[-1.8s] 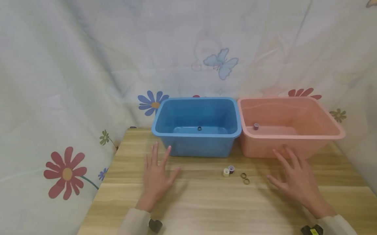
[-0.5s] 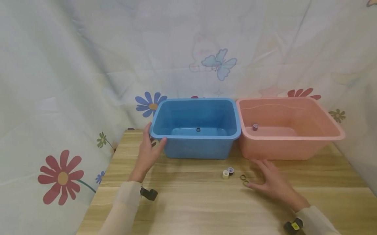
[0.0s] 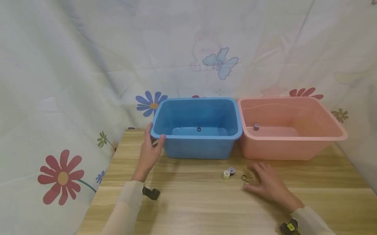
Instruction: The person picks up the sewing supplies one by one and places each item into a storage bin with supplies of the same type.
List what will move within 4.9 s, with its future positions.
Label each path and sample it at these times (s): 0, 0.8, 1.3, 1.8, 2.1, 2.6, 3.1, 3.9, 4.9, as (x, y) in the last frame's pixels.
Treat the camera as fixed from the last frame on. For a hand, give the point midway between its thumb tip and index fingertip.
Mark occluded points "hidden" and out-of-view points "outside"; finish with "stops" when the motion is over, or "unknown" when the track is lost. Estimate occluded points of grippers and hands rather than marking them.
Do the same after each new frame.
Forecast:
gold metal thimble ring: (246, 183) (249, 180) (249, 180) (251, 173) (251, 168) (247, 159) (242, 142) (228, 119) (210, 104)
right hand: (240, 175) (243, 180) (243, 179) (245, 172) (246, 168) (241, 158) (237, 143) (224, 121) (206, 106)

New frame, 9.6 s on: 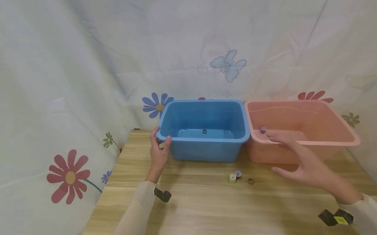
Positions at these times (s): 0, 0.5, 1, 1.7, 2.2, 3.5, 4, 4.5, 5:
dark metal thimble ring: (250, 181) (250, 181) (250, 181) (250, 181) (250, 181) (251, 181) (254, 178) (256, 174) (255, 172)
right hand: (264, 153) (265, 164) (254, 170) (249, 174) (244, 177) (245, 180) (248, 178) (250, 173) (248, 170)

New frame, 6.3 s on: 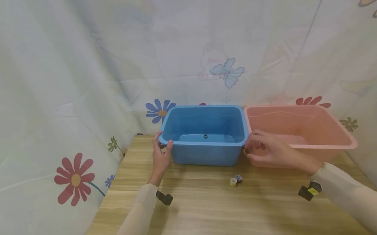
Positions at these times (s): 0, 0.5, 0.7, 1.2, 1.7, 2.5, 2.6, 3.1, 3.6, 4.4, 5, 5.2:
dark metal thimble ring: (246, 151) (240, 137) (238, 132) (231, 122) (222, 116) (213, 109) (212, 109) (211, 108) (210, 119) (209, 136) stops
right hand: (242, 152) (236, 137) (233, 133) (227, 123) (218, 117) (209, 111) (208, 111) (207, 110) (208, 109) (207, 107) (212, 108) (215, 109)

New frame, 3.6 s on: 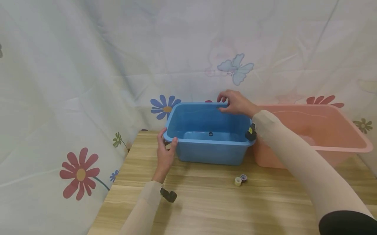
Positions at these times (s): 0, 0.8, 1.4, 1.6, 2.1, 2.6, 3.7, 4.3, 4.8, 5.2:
dark metal thimble ring: (217, 117) (215, 135) stops
right hand: (214, 106) (213, 105) (219, 106) (222, 107) (227, 111) (233, 116) (255, 138) (257, 151) (251, 162) (245, 170)

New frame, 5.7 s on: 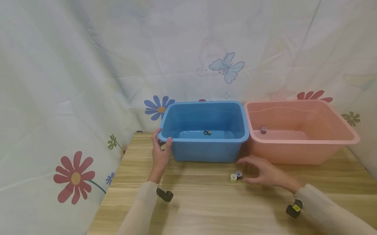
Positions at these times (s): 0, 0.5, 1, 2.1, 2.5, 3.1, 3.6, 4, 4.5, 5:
dark purple thread spool: (239, 175) (239, 175) (239, 175) (239, 175) (241, 174) (243, 173) (244, 172) (245, 171) (248, 168) (250, 164)
right hand: (236, 170) (233, 173) (233, 174) (233, 174) (235, 174) (237, 173) (238, 172) (240, 170) (242, 167) (244, 163)

